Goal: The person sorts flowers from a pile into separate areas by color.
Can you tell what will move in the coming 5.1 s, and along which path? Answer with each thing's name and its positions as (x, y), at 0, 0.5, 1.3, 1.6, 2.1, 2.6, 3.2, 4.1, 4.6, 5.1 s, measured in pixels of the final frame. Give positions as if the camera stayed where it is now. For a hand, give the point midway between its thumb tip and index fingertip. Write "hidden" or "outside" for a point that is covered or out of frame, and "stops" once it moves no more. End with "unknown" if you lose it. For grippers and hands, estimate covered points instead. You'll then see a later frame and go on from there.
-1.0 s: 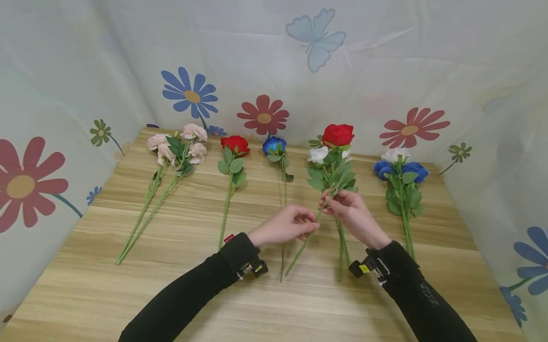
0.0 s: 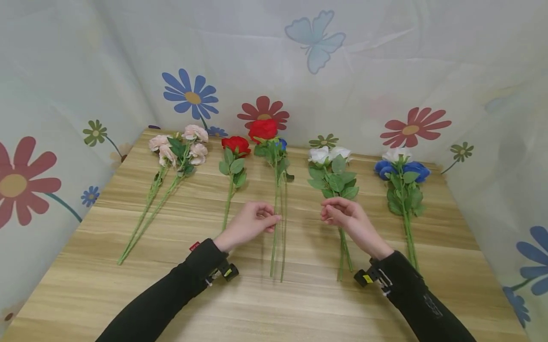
red rose: (274, 173) (239, 177) (228, 177) (227, 180) (227, 180) (234, 179) stops
left hand: (283, 218) (254, 214) (237, 211) (236, 211) (236, 211) (241, 209) (241, 207) (246, 196) (260, 199) (283, 203)
right hand: (327, 204) (332, 207) (333, 211) (334, 211) (334, 211) (336, 213) (338, 213) (352, 213) (371, 215) (406, 215)

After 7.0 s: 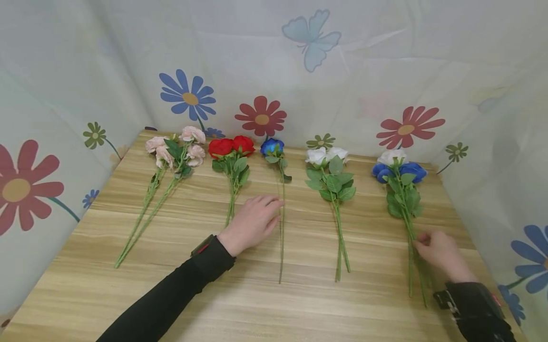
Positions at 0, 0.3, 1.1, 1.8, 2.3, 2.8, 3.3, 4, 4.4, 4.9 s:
white rose: (402, 197) (402, 198) (404, 184) (371, 183) (349, 187) (343, 185) stops
right hand: (417, 240) (417, 239) (402, 232) (377, 236) (358, 236) (350, 234) (348, 236) (345, 238) stops

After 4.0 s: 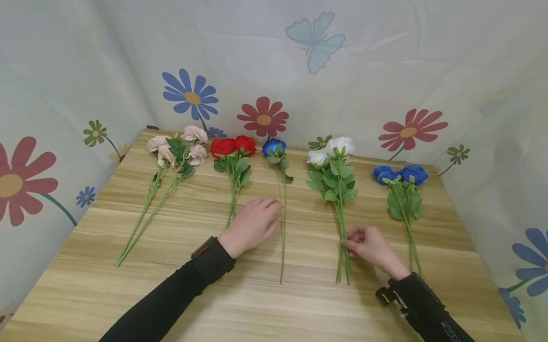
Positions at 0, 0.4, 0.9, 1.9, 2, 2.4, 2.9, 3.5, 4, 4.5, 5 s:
right hand: (346, 239) (346, 238) (345, 239) (358, 224) (359, 222) (361, 219) (385, 213) (417, 212) (409, 223) (407, 228) (412, 233)

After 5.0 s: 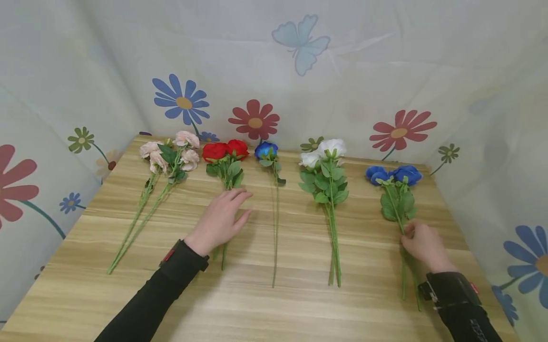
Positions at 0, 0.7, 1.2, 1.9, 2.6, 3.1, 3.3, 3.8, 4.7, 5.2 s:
blue rose: (396, 209) (399, 209) (402, 206) (395, 195) (335, 187) (298, 193) (292, 194) (285, 193) (279, 196) (275, 194)
left hand: (258, 201) (258, 203) (259, 203) (260, 203) (266, 204) (277, 208) (279, 212) (285, 219) (284, 229) (279, 221)
right hand: (404, 233) (407, 234) (407, 231) (394, 219) (340, 213) (302, 216) (294, 214) (290, 213) (284, 212) (285, 209)

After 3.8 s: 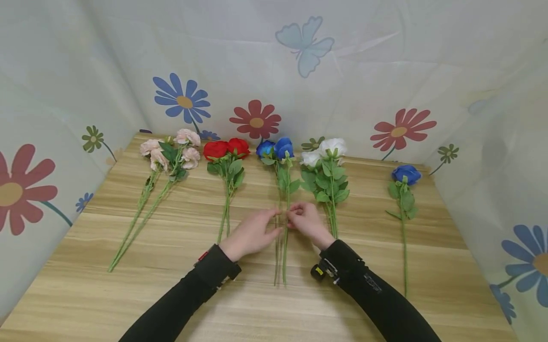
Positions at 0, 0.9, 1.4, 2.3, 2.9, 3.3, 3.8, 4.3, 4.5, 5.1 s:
blue rose: (287, 191) (280, 194) (276, 193) stops
left hand: (287, 218) (286, 228) (281, 219) (320, 224) (354, 239) (369, 252) (369, 257) (367, 256) (365, 254) (354, 242)
right hand: (291, 211) (286, 211) (287, 208) (348, 207) (396, 221) (414, 235) (409, 246) (409, 250) (409, 250) (402, 241)

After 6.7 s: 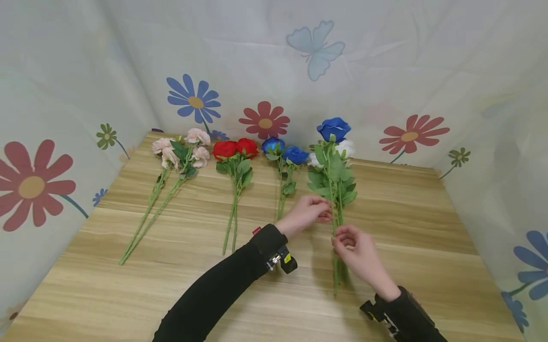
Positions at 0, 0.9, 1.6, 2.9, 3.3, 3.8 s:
blue rose: (330, 185) (312, 181) (284, 180) stops
left hand: (335, 204) (318, 198) (290, 191) (285, 202) (288, 203) (287, 210)
right hand: (335, 236) (328, 237) (339, 242) (343, 244) stops

